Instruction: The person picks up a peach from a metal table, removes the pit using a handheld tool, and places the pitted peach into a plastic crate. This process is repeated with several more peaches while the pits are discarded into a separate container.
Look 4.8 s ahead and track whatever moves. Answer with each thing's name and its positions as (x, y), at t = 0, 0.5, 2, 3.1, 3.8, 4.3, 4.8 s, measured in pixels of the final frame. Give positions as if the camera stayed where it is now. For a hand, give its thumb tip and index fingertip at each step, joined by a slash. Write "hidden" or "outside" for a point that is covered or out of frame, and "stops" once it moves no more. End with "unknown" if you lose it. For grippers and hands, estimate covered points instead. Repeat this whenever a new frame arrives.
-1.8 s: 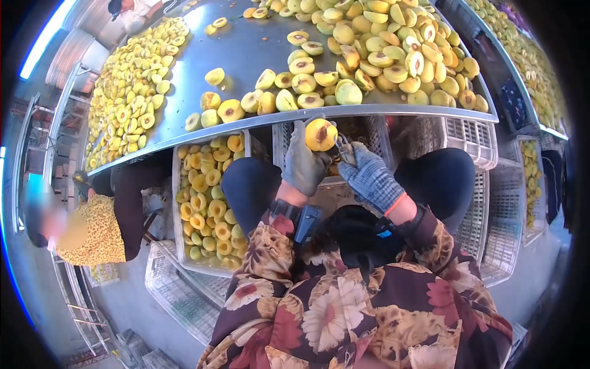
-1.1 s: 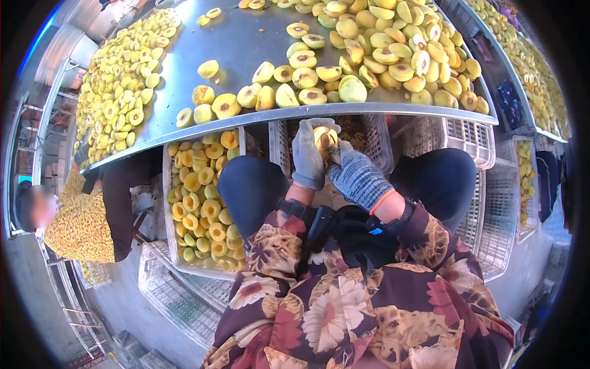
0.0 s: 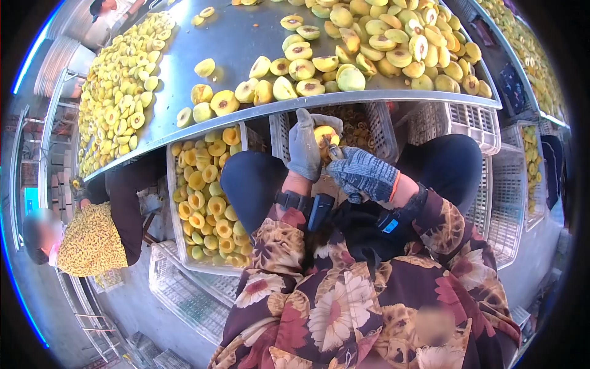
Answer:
metal pitting tool: (334, 151) (332, 155) (339, 159) hidden (368, 154) (365, 163) (366, 163)
yellow peach half: (325, 137) (324, 138) (333, 143) (318, 136) (192, 279) (203, 257) (196, 262)
left hand: (297, 108)/(337, 127) (290, 111)/(330, 125) (304, 113)/(335, 125) (318, 129)/(319, 120) (190, 273)/(184, 274) (210, 260)/(196, 254) (205, 261)/(191, 260)
right hand: (333, 180)/(332, 175) (327, 171)/(331, 166) (345, 172)/(340, 176) (370, 136)/(371, 130) (369, 169)/(369, 160) (366, 175)/(370, 167) (367, 175)/(368, 167)

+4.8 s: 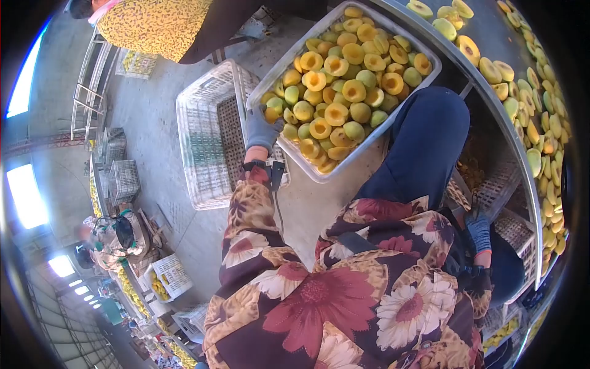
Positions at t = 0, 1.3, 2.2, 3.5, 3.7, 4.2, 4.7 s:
metal pitting tool: (475, 205) (474, 209) (472, 214) (494, 206) (504, 212) (541, 222) (529, 212)
yellow peach half: hidden hidden hidden hidden (543, 143) (542, 204) (524, 208)
left hand: (283, 122)/(267, 108) (289, 113)/(279, 106) (286, 119)/(286, 109) (542, 140)/(532, 121) (545, 144)/(538, 127) (541, 209)/(544, 196) (540, 185)/(534, 201)
right hand: (468, 213)/(471, 208) (467, 217)/(471, 213) (463, 221)/(469, 215) (490, 214)/(494, 209) (500, 215)/(503, 212) (534, 217)/(538, 211) (520, 215)/(531, 208)

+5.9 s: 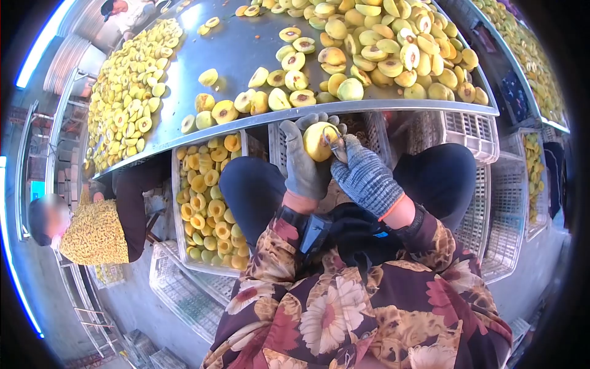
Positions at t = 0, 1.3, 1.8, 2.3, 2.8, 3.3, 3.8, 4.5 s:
metal pitting tool: (337, 148) (333, 167) (334, 167) (330, 149) hidden hidden hidden (357, 144)
yellow peach half: (321, 141) (326, 151) (326, 151) (316, 148) (181, 210) hidden hidden hidden
left hand: (283, 125)/(319, 119) (299, 114)/(333, 136) (297, 115)/(332, 134) (284, 125)/(314, 129) (179, 209)/(176, 202) (201, 261)/(196, 253) (194, 257)/(187, 253) (187, 153)/(176, 144)
right hand: (333, 161)/(344, 146) (332, 193)/(331, 183) (333, 185)/(334, 179) (348, 155)/(347, 148) (369, 157)/(369, 150) (366, 164)/(360, 154) (369, 168)/(368, 160) (362, 160)/(363, 149)

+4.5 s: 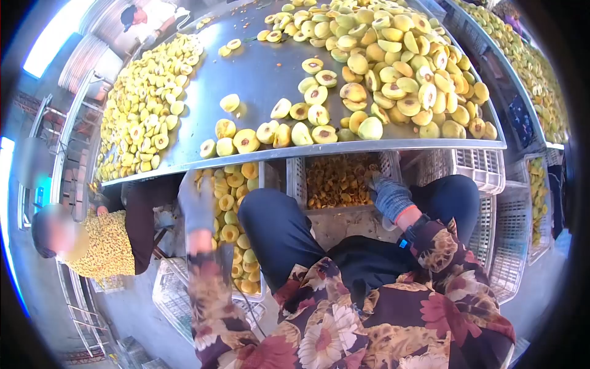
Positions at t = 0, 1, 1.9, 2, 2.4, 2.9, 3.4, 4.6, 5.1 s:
metal pitting tool: (372, 180) (381, 191) (339, 182) (339, 184) (339, 191) (334, 194) (335, 199) (371, 188) (370, 201)
yellow-green peach half: (326, 78) (339, 76) (328, 175) (328, 177) (327, 179) (323, 180) (329, 183) (271, 192) (202, 270)
left hand: (209, 180)/(198, 169) (340, 83)/(331, 72) (300, 163)/(326, 156) (299, 163)/(328, 158) (297, 161)/(326, 161) (295, 163)/(322, 164) (307, 159)/(332, 168) (260, 192)/(262, 177) (205, 269)/(198, 263)
right hand: (376, 195)/(378, 184) (380, 197)/(384, 191) (335, 200)/(341, 177) (337, 203)/(342, 180) (336, 207)/(339, 192) (331, 211)/(333, 198) (331, 215)/(331, 215) (370, 201)/(367, 192) (376, 217)/(372, 208)

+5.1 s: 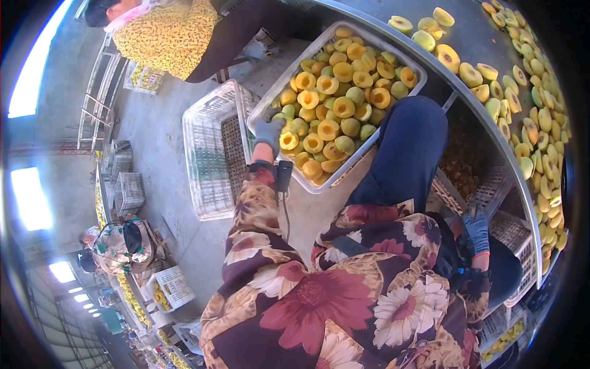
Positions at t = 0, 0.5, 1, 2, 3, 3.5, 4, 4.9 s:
metal pitting tool: (472, 207) (467, 212) (479, 211) (477, 217) (518, 190) (508, 188) (500, 191) (510, 200)
yellow-green peach half: (515, 89) (515, 89) (515, 89) hidden (519, 174) (520, 177) (512, 180) (508, 183)
left hand: (284, 120)/(281, 109) (313, 124)/(311, 114) (331, 92)/(324, 74) (520, 96)/(513, 80) (529, 191)/(531, 165) (536, 180)/(529, 169) (530, 150)/(521, 177) (528, 148)/(516, 181)
right hand: (465, 222)/(468, 212) (461, 219)/(465, 212) (472, 215)/(475, 214) (476, 223)/(477, 220) (513, 199)/(521, 190) (501, 194)/(508, 186) (493, 203)/(499, 192) (501, 223)/(495, 219)

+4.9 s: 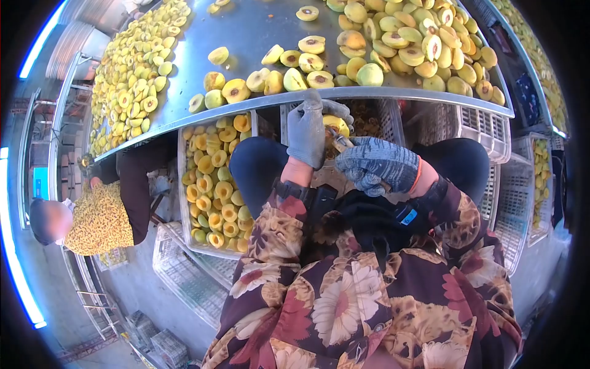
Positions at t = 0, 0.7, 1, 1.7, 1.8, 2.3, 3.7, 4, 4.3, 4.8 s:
metal pitting tool: (341, 143) (363, 141) (367, 122) (379, 152) (379, 150) (376, 146) (375, 145) (387, 106) (385, 77) (352, 120)
yellow-green peach half: (335, 128) (345, 117) (277, 140) (202, 228) hidden hidden hidden hidden hidden hidden
yellow peach half: (307, 13) (307, 13) (307, 13) (307, 13) (307, 13) (307, 13) (313, 18) (336, 31) (362, 80) (335, 109)
left hand: (306, 89)/(340, 116) (308, 89)/(340, 98) (282, 148)/(262, 126) (201, 227)/(196, 223) (203, 226)/(199, 225) (192, 126)/(187, 119) (315, 20)/(304, 11) (340, 30)/(336, 27) (359, 76)/(364, 65) (351, 114)/(342, 88)
right hand: (351, 169)/(344, 173) (380, 154)/(372, 161) (373, 141)/(376, 132) (374, 162)/(379, 154) (370, 165)/(377, 160) (373, 151)/(376, 142) (375, 155)/(378, 151) (381, 118)/(384, 111) (374, 88)/(371, 86) (349, 133)/(357, 120)

